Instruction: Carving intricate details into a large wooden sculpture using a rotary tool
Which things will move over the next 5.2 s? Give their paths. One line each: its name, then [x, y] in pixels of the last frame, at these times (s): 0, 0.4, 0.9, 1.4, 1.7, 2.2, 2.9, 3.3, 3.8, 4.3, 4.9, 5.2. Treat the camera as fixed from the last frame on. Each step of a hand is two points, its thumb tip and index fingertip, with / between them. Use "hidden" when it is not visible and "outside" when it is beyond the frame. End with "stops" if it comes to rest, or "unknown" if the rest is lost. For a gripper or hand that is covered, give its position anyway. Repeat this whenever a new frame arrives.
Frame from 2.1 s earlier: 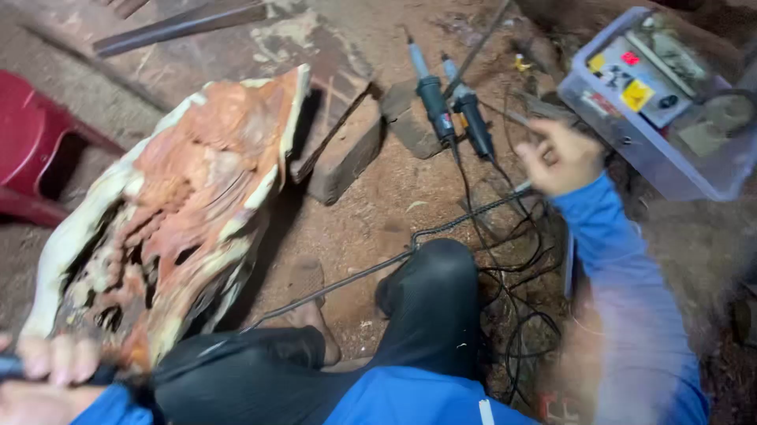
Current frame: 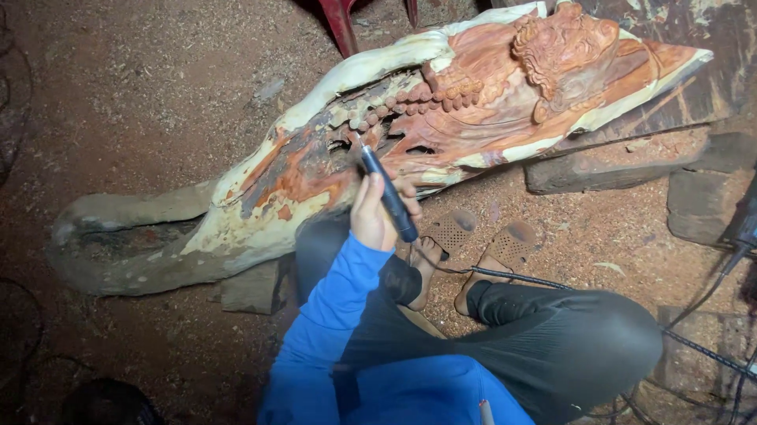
dark blue corded rotary carving tool: [389, 195] [486, 240] [581, 177] [637, 167] [541, 169] [371, 194] [362, 178] [364, 178] [360, 179] [365, 180] stops
left hand: [376, 175]/[392, 175] [466, 212]/[483, 216] [228, 308]/[263, 261] unknown
right hand: outside/[651, 377] [472, 277]/[515, 226] [560, 195]/[576, 162] [624, 194]/[646, 157] [523, 181]/[536, 143] [349, 205]/[352, 180] [346, 187]/[346, 165] stops

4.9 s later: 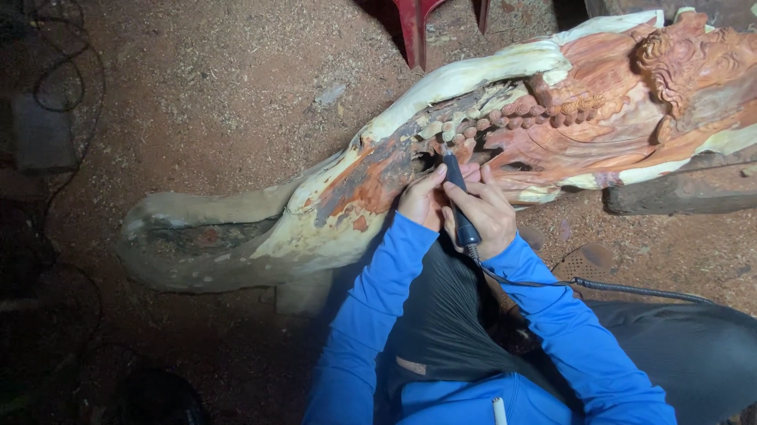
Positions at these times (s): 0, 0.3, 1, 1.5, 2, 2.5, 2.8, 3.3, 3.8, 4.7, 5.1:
dark blue corded rotary carving tool: [459, 198] [459, 201] [460, 190] [464, 191] [482, 206] [484, 205] [481, 205] [478, 205] [479, 206] [477, 204] [513, 199]
left hand: [448, 165]/[472, 164] [449, 164]/[472, 164] [449, 154]/[470, 154] [456, 154]/[472, 158] [472, 168]/[488, 162] [471, 166]/[487, 159] [469, 166]/[488, 158] [468, 166]/[491, 158] [469, 169]/[487, 161] [462, 171]/[479, 166] [484, 161]/[492, 160]
right hand: [443, 207]/[444, 186] [444, 209]/[445, 188] [445, 199]/[446, 175] [448, 202]/[450, 178] [462, 209]/[470, 178] [464, 205]/[472, 175] [463, 205]/[471, 177] [462, 205]/[468, 178] [468, 204]/[476, 178] [471, 204]/[479, 178] [500, 202]/[504, 174]

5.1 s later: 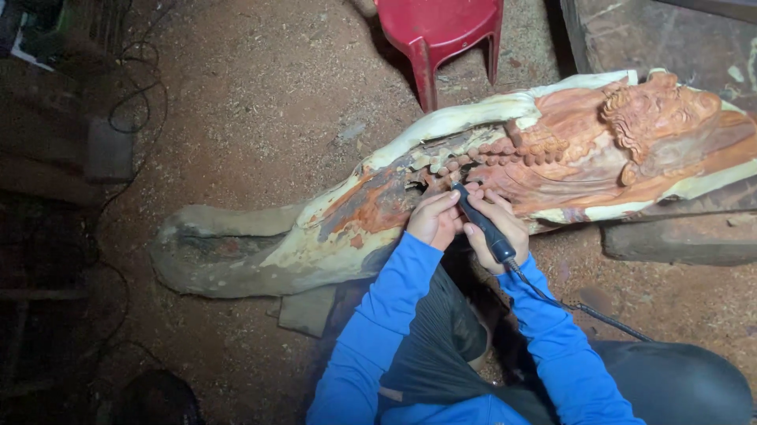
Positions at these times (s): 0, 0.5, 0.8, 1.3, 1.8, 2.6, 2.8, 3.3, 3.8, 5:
dark blue corded rotary carving tool: [484, 224] [477, 220] [476, 220] [475, 218] [476, 219] [478, 220] [476, 219] [459, 224] [463, 222] [449, 223]
right hand: [470, 225]/[474, 200] [459, 221]/[462, 197] [461, 221]/[464, 198] [459, 221]/[463, 197] [461, 220]/[463, 198] [461, 220]/[465, 197] [458, 221]/[463, 196] [440, 228]/[448, 203] [440, 226]/[447, 201] [430, 224]/[437, 202]

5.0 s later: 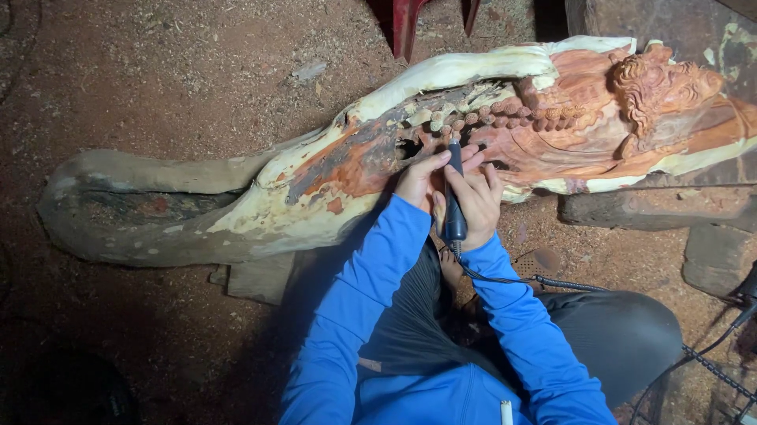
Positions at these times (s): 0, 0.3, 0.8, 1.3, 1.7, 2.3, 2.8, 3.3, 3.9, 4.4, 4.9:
dark blue corded rotary carving tool: [454, 192] [457, 193] [457, 192] [458, 193] [460, 193] [464, 194] [463, 192] [492, 197] [490, 189] stops
left hand: [459, 145]/[477, 150] [460, 147]/[474, 150] [461, 149]/[474, 150] [461, 150]/[473, 152] [463, 151]/[473, 152] [467, 150]/[474, 152] [470, 146]/[476, 150] [485, 158]/[485, 157] [481, 151]/[479, 151] [472, 153]/[474, 150] [473, 152]/[477, 151]
right hand: [436, 192]/[446, 167] [437, 193]/[448, 168] [439, 193]/[450, 169] [440, 193]/[450, 169] [444, 192]/[453, 168] [446, 194]/[455, 170] [446, 194]/[455, 169] [479, 216]/[494, 178] [478, 203]/[484, 175] stops

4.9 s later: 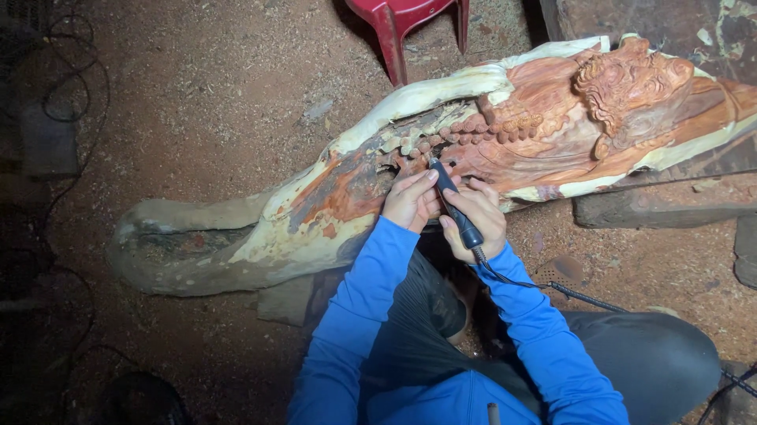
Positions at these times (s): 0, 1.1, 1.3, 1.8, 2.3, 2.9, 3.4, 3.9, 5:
dark blue corded rotary carving tool: [455, 204] [478, 194] [476, 192] [474, 195] [477, 194] [476, 196] [473, 194] stops
right hand: [442, 219]/[444, 192] [475, 201]/[475, 178] [472, 199]/[472, 177] [469, 198]/[471, 175] [471, 198]/[472, 176] [470, 200]/[471, 180] [467, 199]/[469, 179] [464, 200]/[466, 180] [460, 202]/[464, 182]

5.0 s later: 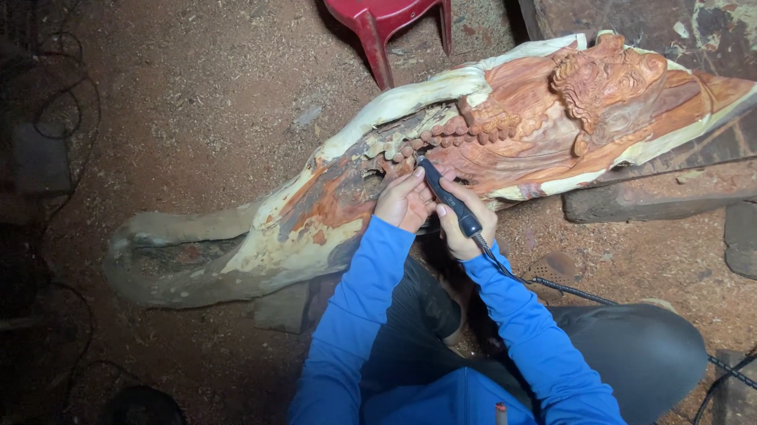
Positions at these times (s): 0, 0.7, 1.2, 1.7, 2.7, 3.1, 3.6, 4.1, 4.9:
dark blue corded rotary carving tool: [451, 197] [440, 198] [435, 206] [436, 206] [433, 204] [447, 207] stops
right hand: [442, 203]/[445, 184] [429, 208]/[433, 186] [425, 221]/[425, 199] [425, 221]/[424, 199] [425, 220]/[424, 197] [432, 217]/[437, 192] [433, 209]/[438, 184] [436, 210]/[439, 187] [430, 211]/[433, 188]

